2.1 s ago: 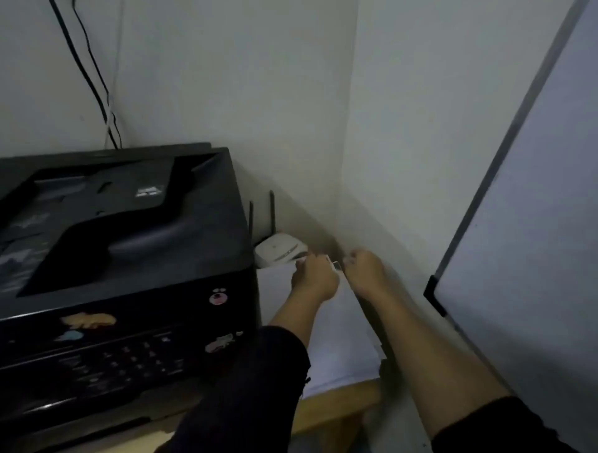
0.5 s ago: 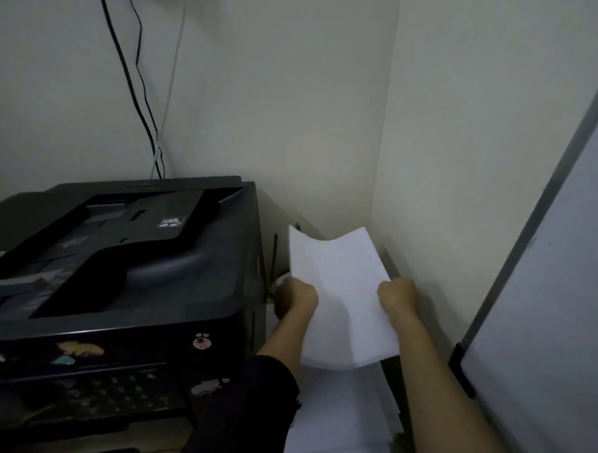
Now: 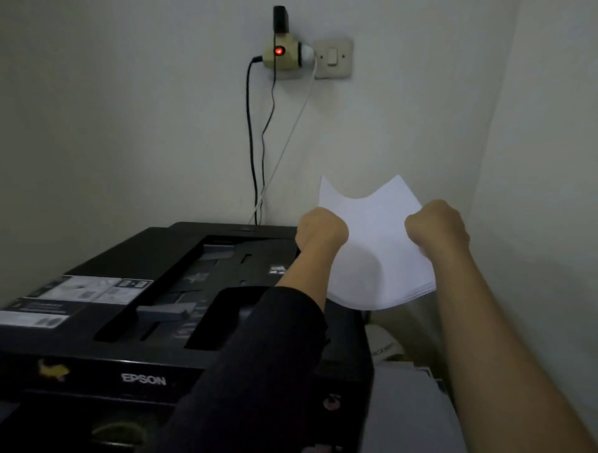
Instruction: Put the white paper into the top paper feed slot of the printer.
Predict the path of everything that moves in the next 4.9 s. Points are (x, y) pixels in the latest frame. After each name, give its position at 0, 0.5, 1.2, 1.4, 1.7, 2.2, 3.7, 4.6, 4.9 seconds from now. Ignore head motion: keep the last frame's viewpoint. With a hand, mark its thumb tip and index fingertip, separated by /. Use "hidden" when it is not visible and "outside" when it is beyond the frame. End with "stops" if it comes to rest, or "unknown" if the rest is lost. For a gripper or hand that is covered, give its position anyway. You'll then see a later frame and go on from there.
stack of white paper: (376, 248) (201, 219) (146, 182) (143, 183) (148, 183) (143, 172) (144, 267) (133, 266) (133, 266)
left hand: (326, 228)/(326, 232) (163, 204)/(159, 217) (101, 186)/(105, 188) (92, 159)/(91, 159) (104, 171)/(102, 172) (96, 166)/(99, 181) (92, 251)/(101, 257) (107, 317)/(108, 290) outside/(130, 442)
right hand: (419, 218)/(425, 217) (243, 207)/(237, 211) (175, 190)/(192, 192) (171, 178)/(199, 171) (176, 182)/(195, 178) (172, 186)/(176, 191) (169, 263)/(175, 262) (151, 305)/(168, 282) outside/(170, 424)

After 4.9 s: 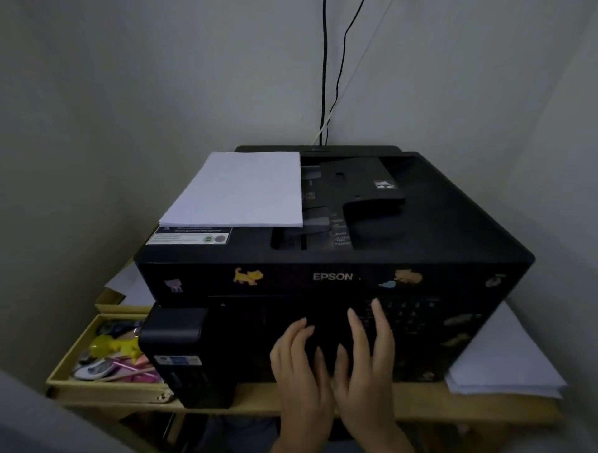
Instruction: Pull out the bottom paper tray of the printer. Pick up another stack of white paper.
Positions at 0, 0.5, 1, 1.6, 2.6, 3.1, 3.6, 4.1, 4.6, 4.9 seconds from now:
black printer paper tray: hidden (322, 359) (323, 367) (330, 375) outside outside outside outside stops
left hand: (320, 346)/(315, 326) (291, 342)/(303, 354) (299, 340)/(312, 356) (322, 366)/(300, 353) outside outside outside (309, 232)/(302, 226) (237, 205)/(237, 206) (245, 205)/(237, 203)
right hand: (343, 343)/(350, 310) (349, 340)/(341, 349) (347, 343)/(334, 358) (342, 370)/(350, 365) outside outside outside (355, 230)/(355, 222) (287, 185)/(302, 184) (283, 185)/(289, 188)

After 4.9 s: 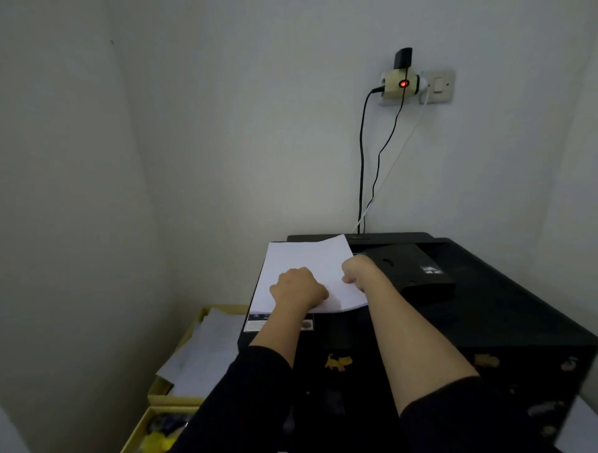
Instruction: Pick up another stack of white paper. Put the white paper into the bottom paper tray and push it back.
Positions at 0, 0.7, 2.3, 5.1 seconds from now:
stack of white paper: (308, 273) (318, 226) (460, 367) outside
left hand: (318, 292)/(308, 290) (288, 237)/(275, 245) (394, 424)/(386, 401) outside
right hand: (345, 273)/(348, 275) (368, 234)/(363, 234) (551, 431)/(535, 423) outside

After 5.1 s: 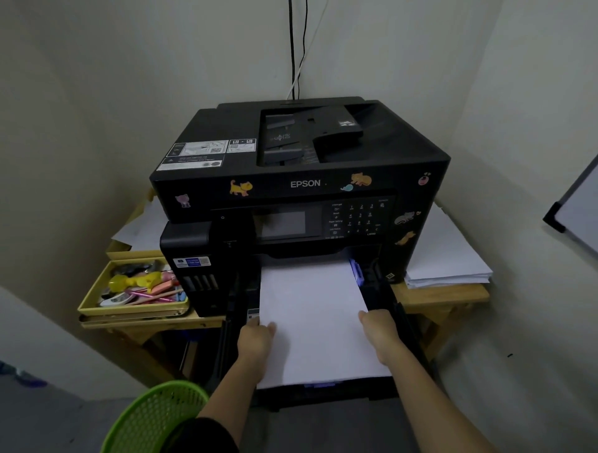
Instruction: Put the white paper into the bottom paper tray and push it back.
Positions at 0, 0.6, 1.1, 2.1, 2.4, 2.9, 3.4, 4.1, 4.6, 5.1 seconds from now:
stack of white paper: (315, 319) (313, 313) (313, 309) (312, 311) (312, 310) (310, 301) (308, 278) (311, 268) (311, 268) hidden
black printer paper tray: (320, 341) (320, 341) (320, 341) (320, 341) (318, 338) (314, 326) (313, 298) (312, 291) (311, 273) (313, 259)
left hand: (271, 325)/(269, 322) (268, 312)/(266, 309) (268, 305)/(262, 296) (305, 348)/(292, 311) (313, 438)/(312, 335) (288, 370)/(297, 316) (305, 321)/(280, 276) (249, 261)/(238, 305) (236, 220)/(243, 283) (249, 220)/(257, 243)
right hand: (361, 316)/(364, 326) (358, 297)/(355, 303) (362, 300)/(360, 303) (354, 329)/(350, 297) (340, 414)/(324, 333) (342, 363)/(320, 311) (332, 324)/(330, 276) (372, 253)/(390, 289) (371, 220)/(382, 270) (364, 216)/(366, 242)

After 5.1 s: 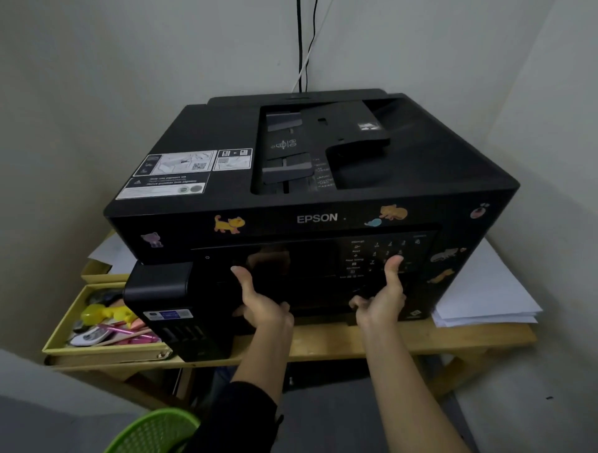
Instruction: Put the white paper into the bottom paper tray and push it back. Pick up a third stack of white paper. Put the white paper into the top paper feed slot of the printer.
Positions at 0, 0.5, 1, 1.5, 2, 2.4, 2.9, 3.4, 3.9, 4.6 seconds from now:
black printer paper tray: (322, 297) (323, 298) (309, 299) (309, 299) (309, 299) (309, 299) (309, 299) (309, 299) (309, 299) hidden
stack of white paper: (486, 288) (486, 288) (486, 288) (486, 288) (462, 263) (461, 261) (471, 251) (489, 244) (545, 170) (323, 88)
left hand: (241, 260)/(253, 276) (242, 266)/(256, 280) (399, 324)/(370, 337) (493, 298)/(468, 288) (461, 289)/(439, 271) (462, 292)/(436, 268) (460, 265)/(428, 262) (462, 250)/(436, 246) (507, 155)/(485, 149) (263, 72)/(257, 73)
right hand: (392, 254)/(388, 275) (389, 261)/(397, 284) (441, 322)/(463, 324) (503, 287)/(499, 292) (492, 271)/(503, 275) (493, 266)/(516, 268) (512, 247)/(509, 244) (532, 245)/(530, 243) (597, 151)/(590, 158) (365, 76)/(368, 74)

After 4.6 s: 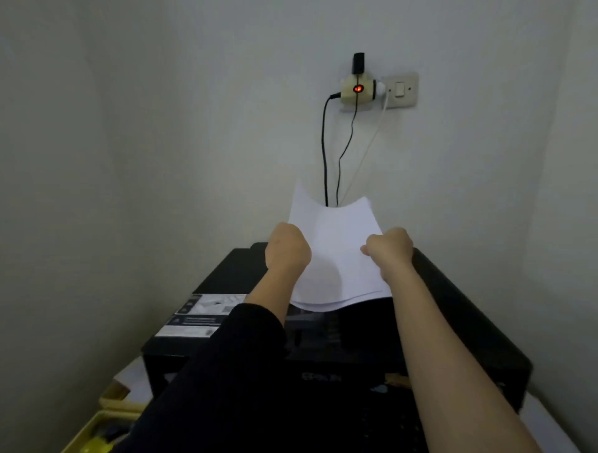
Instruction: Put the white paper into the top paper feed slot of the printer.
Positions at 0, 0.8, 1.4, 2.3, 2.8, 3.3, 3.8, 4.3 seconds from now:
stack of white paper: (336, 254) (253, 207) (252, 208) (252, 208) (254, 209) (251, 232) (247, 281) (252, 285)
left hand: (290, 242)/(286, 241) (220, 214)/(210, 207) (217, 198)/(218, 205) (218, 221)/(210, 219) (221, 246)/(214, 241) (210, 238)/(212, 239) (213, 279)/(208, 283) (251, 265)/(235, 255)
right hand: (371, 247)/(372, 247) (280, 204)/(293, 201) (279, 208)/(289, 205) (279, 230)/(288, 217) (281, 242)/(288, 232) (291, 241)/(297, 241) (283, 283)/(290, 280) (299, 266)/(310, 262)

